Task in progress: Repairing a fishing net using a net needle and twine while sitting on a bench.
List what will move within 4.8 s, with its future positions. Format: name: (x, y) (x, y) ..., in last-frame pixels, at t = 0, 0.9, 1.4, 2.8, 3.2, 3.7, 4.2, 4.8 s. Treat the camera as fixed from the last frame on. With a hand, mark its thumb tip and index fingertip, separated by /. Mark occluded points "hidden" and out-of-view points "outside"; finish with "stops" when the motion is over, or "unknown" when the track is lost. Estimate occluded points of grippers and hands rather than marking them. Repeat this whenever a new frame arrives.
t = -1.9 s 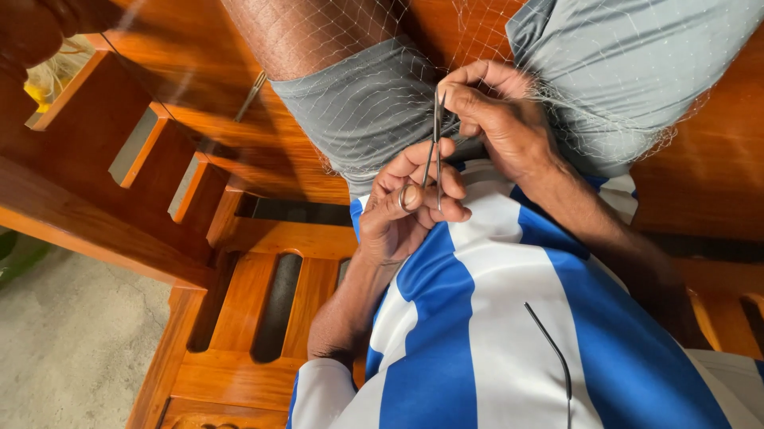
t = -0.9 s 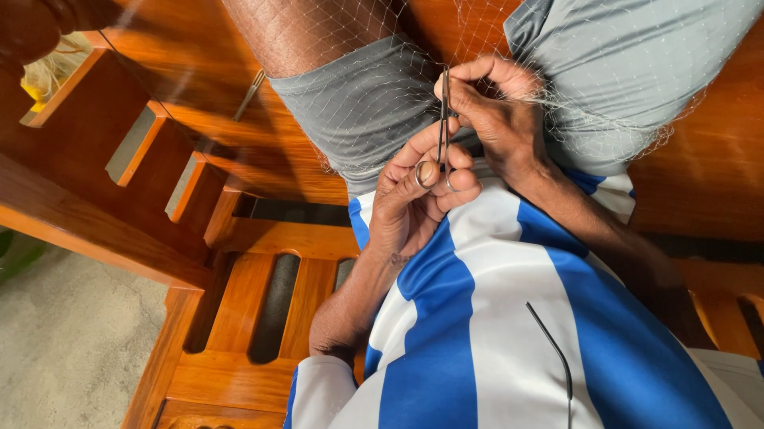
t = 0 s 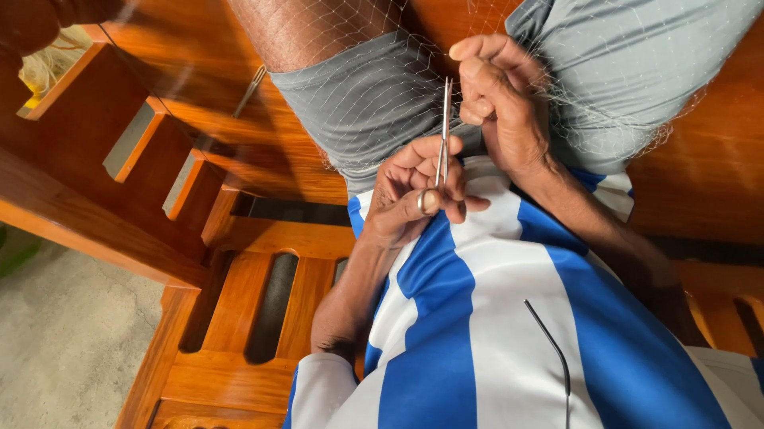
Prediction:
small metal scissors: (444, 141) (450, 124) (448, 121) (452, 131) (434, 128) (436, 127) (447, 130) (448, 130)
translucent fishing net: (462, 60) (471, 57) (468, 58) (508, 39) (487, 50) stops
left hand: (439, 201)/(460, 146) (446, 180)/(464, 128) (443, 175)/(462, 123) (446, 190)/(466, 137) (426, 188)/(449, 133) (426, 185)/(451, 132) (436, 189)/(460, 138) (438, 190)/(461, 138)
right hand: (465, 69)/(458, 59) (471, 62)/(463, 67) (470, 64)/(462, 70) (544, 28)/(510, 14) (495, 58)/(473, 41) (475, 69)/(477, 71) (483, 75)/(486, 72) (498, 57)/(496, 63)

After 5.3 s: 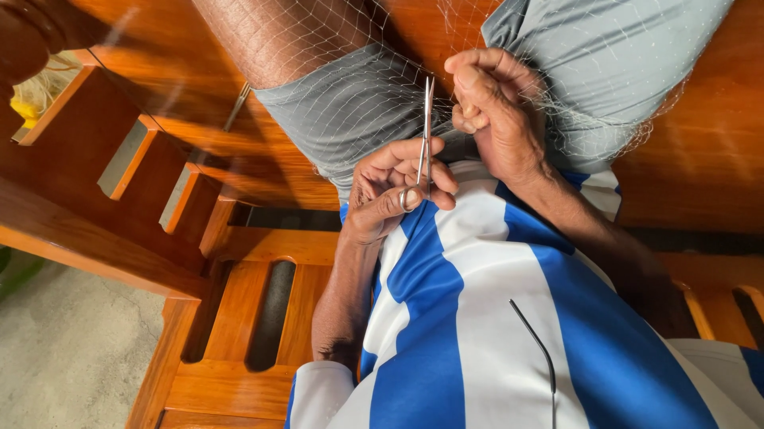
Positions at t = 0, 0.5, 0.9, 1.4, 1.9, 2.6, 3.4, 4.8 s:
small metal scissors: (426, 141) (428, 140) (436, 138) (437, 139) (441, 137) (449, 132) (449, 128) (441, 124)
left hand: (418, 199)/(440, 145) (425, 200)/(441, 144) (435, 196)/(446, 139) (436, 195)/(447, 140) (437, 193)/(448, 137) (442, 186)/(457, 133) (437, 182)/(456, 129) (429, 173)/(440, 122)
right hand: (461, 73)/(452, 70) (460, 77)/(455, 73) (480, 68)/(478, 69) (462, 69)/(444, 71) (461, 66)/(460, 66) (470, 69)/(462, 71) (474, 69)/(465, 71) (472, 57)/(461, 65)

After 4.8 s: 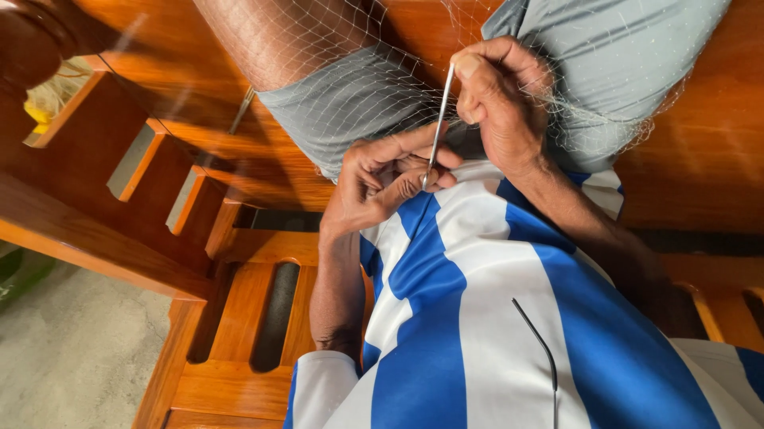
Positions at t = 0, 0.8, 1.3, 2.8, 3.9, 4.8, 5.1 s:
small metal scissors: (439, 125) (318, 84) (340, 42) (433, 120) (434, 113) (430, 114) (417, 139)
translucent fishing net: (458, 62) (440, 58) (448, 56) (445, 75) stops
left hand: (428, 173)/(439, 124) (347, 131)/(328, 81) (390, 82)/(331, 26) (440, 174)/(443, 110) (441, 167)/(444, 106) (434, 166)/(437, 107) (453, 172)/(412, 126)
right hand: (469, 61)/(459, 68) (436, 61)/(441, 59) (442, 72)/(443, 61) (439, 64)/(436, 69) (441, 65)/(442, 69) (441, 67)/(444, 72) (435, 68)/(438, 66)

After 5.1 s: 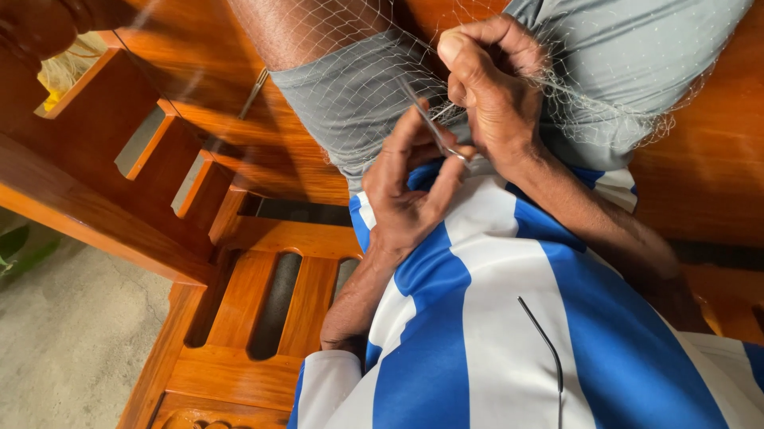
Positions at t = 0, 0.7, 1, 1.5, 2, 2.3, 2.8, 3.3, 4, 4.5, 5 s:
small metal scissors: (429, 120) (455, 116) (454, 108) (455, 104) (455, 103) (450, 101) (358, 75) (360, 45) (340, 44) (330, 22) (323, 52)
left hand: (464, 157)/(425, 105) (456, 174)/(464, 112) (461, 168)/(465, 105) (464, 162)/(465, 101) (466, 159)/(465, 99) (462, 159)/(458, 100) (391, 124)/(356, 72) (387, 99)/(368, 43) (371, 88)/(345, 38) (371, 73)/(330, 18) (359, 95)/(326, 51)
right hand: (451, 46)/(454, 47) (451, 49)/(454, 43) (451, 46)/(463, 54) (453, 44)/(465, 49) (454, 48)/(459, 45) (459, 47)/(455, 45) (437, 60)/(442, 61) (453, 52)/(445, 38) (446, 37)/(445, 37) (444, 54)/(444, 51) (440, 58)/(445, 58)

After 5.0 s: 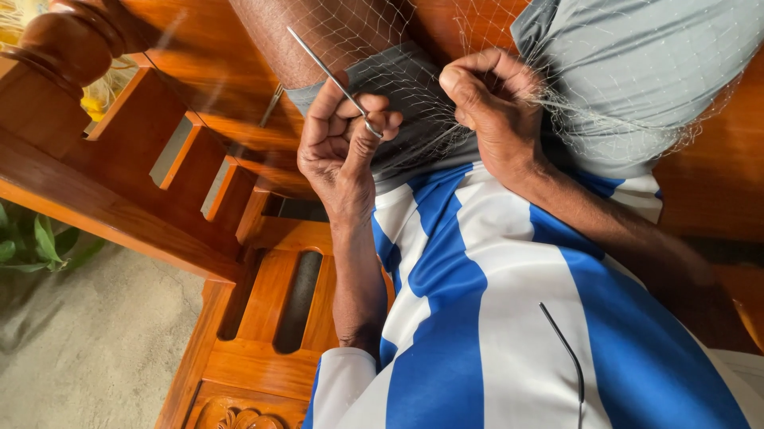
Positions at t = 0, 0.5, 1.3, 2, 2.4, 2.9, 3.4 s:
small metal scissors: (335, 81) (327, 49) (326, 84) (319, 88) (275, 106) (236, 98) (245, 101)
translucent fishing net: (468, 70) (472, 76) (494, 69) (479, 74) (469, 83) (480, 120) (480, 129)
left hand: (370, 121)/(338, 78) (356, 83)/(306, 30) (358, 123)/(326, 78) (354, 125)/(322, 80) (321, 146)/(293, 100) (261, 120)/(241, 96) (272, 119)/(265, 123)
right hand: (450, 77)/(455, 75) (447, 83)/(447, 83) (515, 37)/(472, 24) (545, 20)/outside (525, 72)/(489, 40) (538, 178)/(525, 142) (551, 200)/(538, 158)

